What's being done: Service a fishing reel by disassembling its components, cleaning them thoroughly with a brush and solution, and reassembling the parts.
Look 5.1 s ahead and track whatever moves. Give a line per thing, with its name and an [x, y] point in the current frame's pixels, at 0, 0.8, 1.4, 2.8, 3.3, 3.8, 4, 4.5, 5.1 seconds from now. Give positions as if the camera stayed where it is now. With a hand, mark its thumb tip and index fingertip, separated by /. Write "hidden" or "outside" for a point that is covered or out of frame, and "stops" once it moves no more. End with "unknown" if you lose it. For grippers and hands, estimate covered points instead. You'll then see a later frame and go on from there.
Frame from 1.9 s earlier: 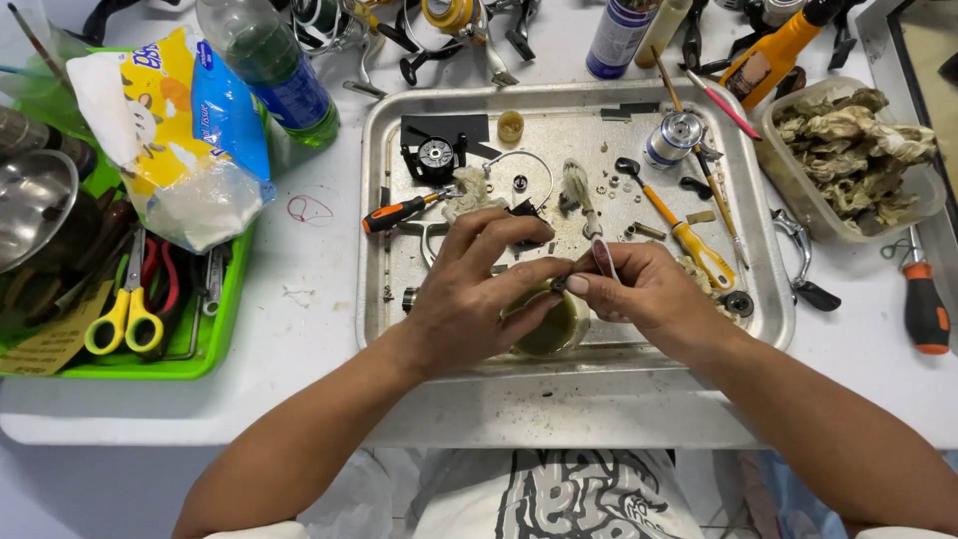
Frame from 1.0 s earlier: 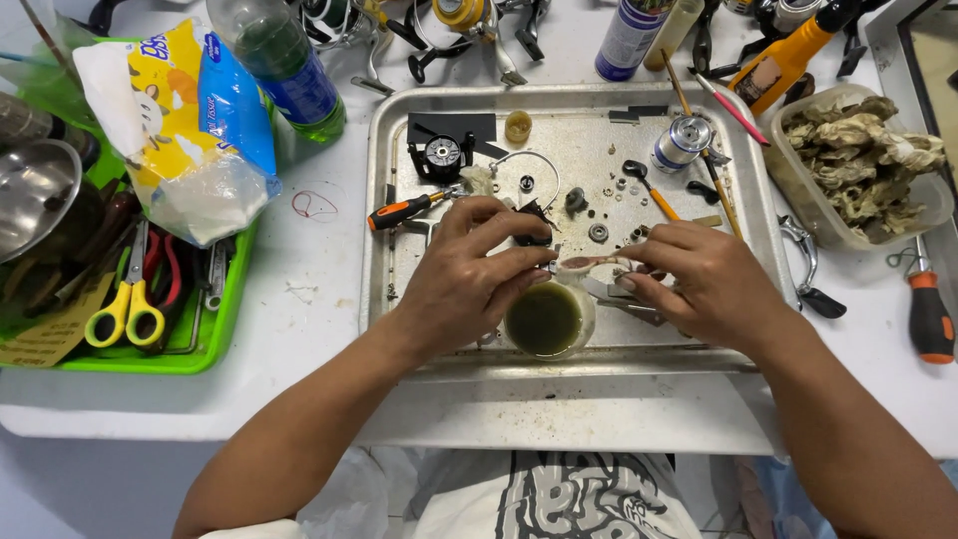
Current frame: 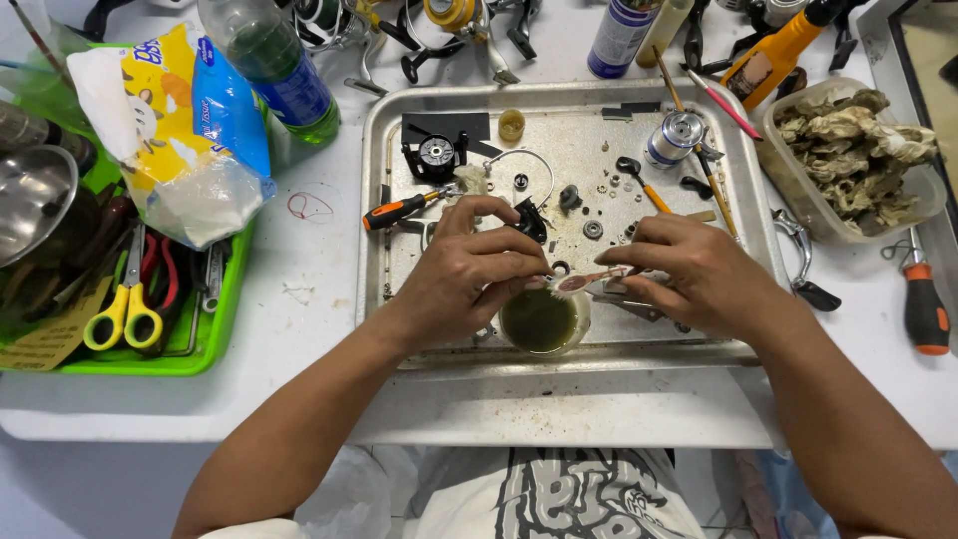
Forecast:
red and white toothbrush: [623, 273] [623, 266] [605, 282] [606, 291] [592, 302] [588, 304] [588, 305] [597, 297] [640, 307]
small metal pinion: [548, 280] [537, 284] [528, 287] [532, 294] [531, 299] [529, 304] [531, 304] [531, 279] [544, 283]
left hand: [541, 281]/[547, 269] [532, 287]/[534, 278] [528, 292]/[522, 285] [535, 296]/[521, 283] [535, 310]/[527, 299] [534, 306]/[528, 298] [535, 306]/[528, 296] [535, 285]/[529, 273] [544, 290]/[534, 283]
right hand: [620, 285]/[602, 259] [625, 276]/[618, 243] [609, 282]/[606, 253] [613, 303]/[610, 266] [597, 310]/[603, 284] [592, 312]/[598, 289] [591, 311]/[596, 291] [604, 307]/[607, 286] [648, 322]/[645, 296]

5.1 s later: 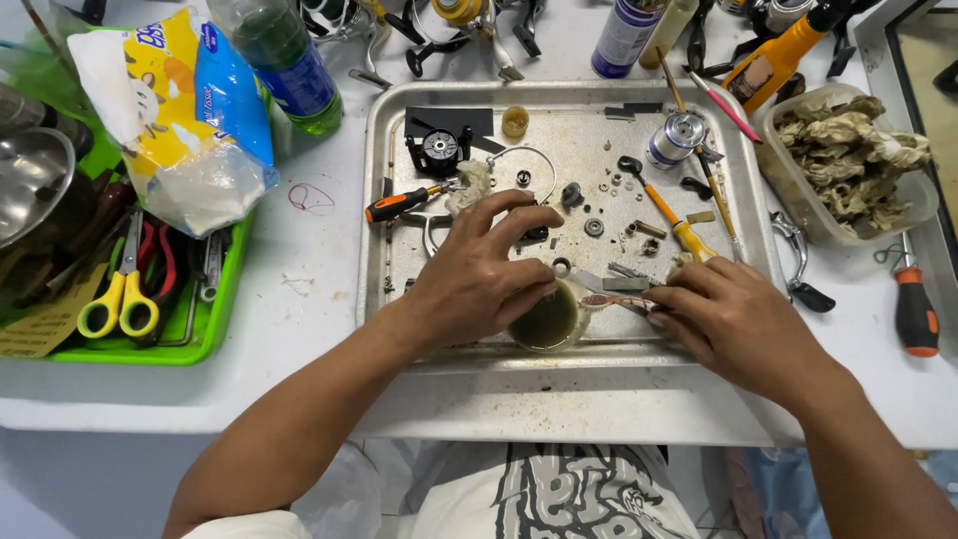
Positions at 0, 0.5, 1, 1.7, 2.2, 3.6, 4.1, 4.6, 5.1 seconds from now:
small metal pinion: [551, 280] [563, 285] [555, 288] [605, 268] [559, 298] hidden hidden hidden hidden
crumpled white tissue: [472, 181] [472, 181] [472, 181] [472, 181] [476, 196] [537, 263] [544, 262] [543, 278] [540, 277]
left hand: [551, 287]/[541, 279] [557, 282]/[546, 276] [552, 308]/[534, 289] [546, 295]/[535, 261] [482, 217]/[478, 185] [533, 268]/[518, 258] [532, 270]/[536, 217] [540, 280]/[528, 293] [541, 276]/[521, 294]
right hand: [652, 321]/[649, 295] [571, 310]/[565, 274] [561, 293]/[574, 279] [614, 284]/[625, 258] [570, 307]/[576, 292] [543, 282]/[549, 253] [555, 262]/[563, 267] [556, 273]/[559, 281] [550, 273]/[548, 284]

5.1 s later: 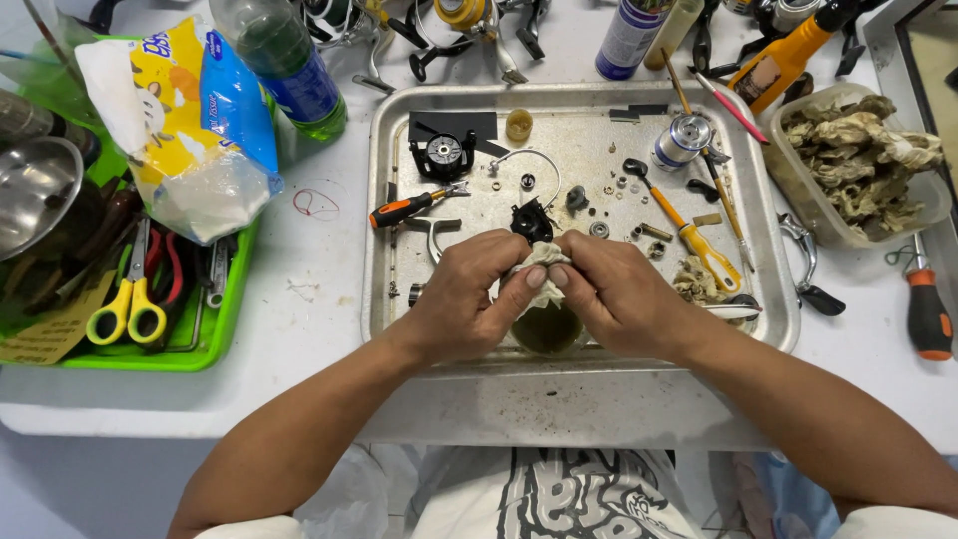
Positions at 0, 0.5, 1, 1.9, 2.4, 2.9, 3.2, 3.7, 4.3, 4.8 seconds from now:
small metal pinion: hidden hidden hidden hidden hidden [578, 221] [636, 192] hidden hidden hidden
crumpled white tissue: [543, 271] [546, 273] [554, 266] [550, 267] [554, 262] [533, 228] [499, 229] [474, 222] [546, 276] [479, 215]
small metal bearing: hidden hidden hidden hidden hidden hidden [636, 232] [636, 232] [631, 201] [625, 169]
left hand: [544, 271]/[525, 289] [542, 264]/[528, 284] [544, 261]/[539, 278] [535, 264]/[546, 243] [541, 267]/[548, 245] [534, 244]/[534, 243] [507, 240]/[469, 255] [494, 226]/[449, 247] [555, 291]/[534, 284] [491, 221]/[493, 204]
right hand: [554, 268]/[552, 279] [577, 278]/[560, 291] [580, 248]/[565, 254] [573, 260]/[569, 249] [568, 246]/[565, 241] [600, 224]/[590, 217] [643, 201]/[647, 192] [640, 217]/[655, 207] [557, 291]/[553, 277] [625, 191]/[627, 167]

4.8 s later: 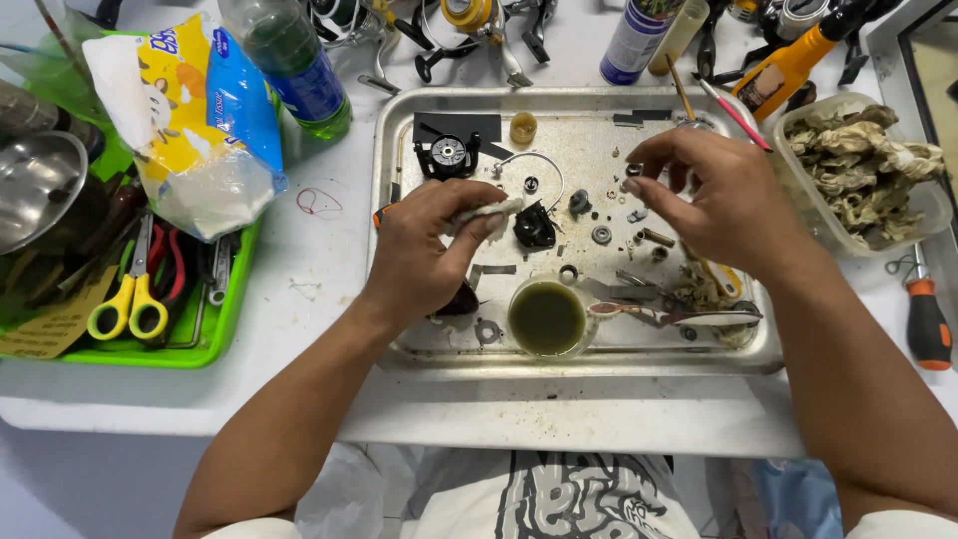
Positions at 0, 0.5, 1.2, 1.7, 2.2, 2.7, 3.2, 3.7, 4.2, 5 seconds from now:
crumpled white tissue: [488, 214] [484, 201] [493, 205] [496, 206] [478, 218] [463, 209] [482, 188] [496, 245] stops
grease-stained brownish tissue: [704, 284] [704, 284] [704, 284] [704, 284] [704, 284] [704, 284] [704, 284] [704, 284] [714, 281] [759, 239]
left hand: [499, 220]/[501, 203] [482, 217]/[489, 196] [489, 219]/[504, 182] [490, 218]/[498, 193] [462, 227]/[496, 205] [445, 208]/[477, 195] [495, 190]/[499, 161] [498, 205]/[497, 190] [492, 201]/[489, 184] [492, 196]/[490, 185]
right hand: [632, 193]/[635, 169] [611, 200]/[621, 164] [632, 230]/[626, 211] [671, 238]/[669, 219] [726, 215]/[727, 203] [717, 206]/[720, 190] [703, 215]/[708, 196] [705, 224]/[707, 209] [710, 283]/[697, 262] [754, 189]/[771, 191]

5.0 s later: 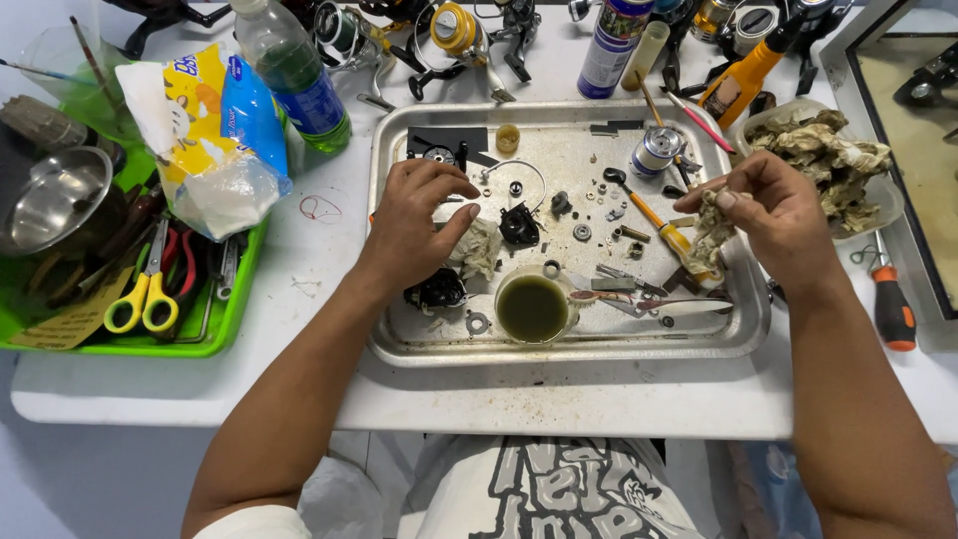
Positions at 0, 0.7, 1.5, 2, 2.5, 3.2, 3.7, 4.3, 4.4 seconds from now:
grease-stained brownish tissue: [708, 234] [689, 203] [646, 199] [650, 208] [660, 241] [673, 273] hidden hidden hidden
left hand: [477, 208]/[475, 198] [480, 208]/[478, 199] [485, 227]/[484, 214] [489, 226]/[486, 214] [491, 235]/[491, 218] [529, 368]/[563, 261] [532, 349]/[560, 249] [529, 344]/[554, 241] [530, 344]/[554, 242]
right hand: [714, 196]/[730, 197] [676, 205]/[674, 189] [627, 209]/[627, 189] [634, 213]/[632, 202] [646, 247]/[645, 233] [658, 313]/[664, 293] [655, 312]/[658, 305] stops

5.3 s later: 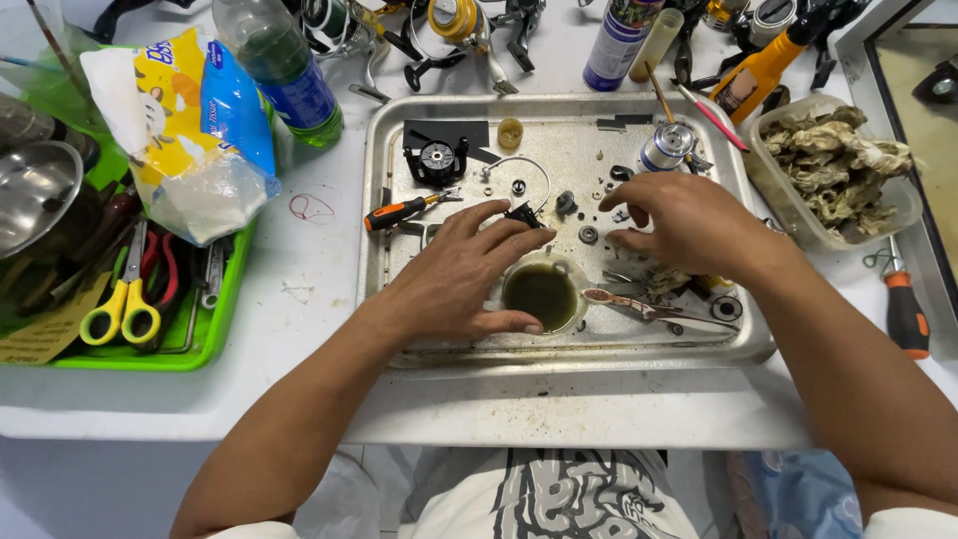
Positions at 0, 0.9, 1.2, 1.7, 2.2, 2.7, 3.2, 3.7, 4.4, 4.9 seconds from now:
grease-stained brownish tissue: [669, 280] [669, 280] [669, 280] [669, 280] [669, 280] [685, 269] [719, 208] [588, 261] stops
small round grey gear: [588, 235] [577, 247] [558, 270] [561, 277] [528, 237] [490, 198] [521, 227] [550, 260] stops
left hand: [545, 336]/[551, 234] [568, 285]/[567, 240] [560, 280]/[560, 253] [563, 293]/[557, 258] [536, 257]/[526, 223] [496, 212]/[491, 181] [529, 247]/[520, 210] [557, 279]/[545, 245] [552, 279]/[545, 242] [552, 274]/[553, 238]
right hand: [615, 239]/[613, 214] [596, 255]/[576, 246] [579, 269]/[551, 275] [573, 277]/[550, 265] [675, 248]/[670, 229] [682, 282]/[667, 261] [713, 220]/[711, 203] [561, 262]/[558, 250] [567, 265]/[564, 246] [568, 247]/[562, 244]

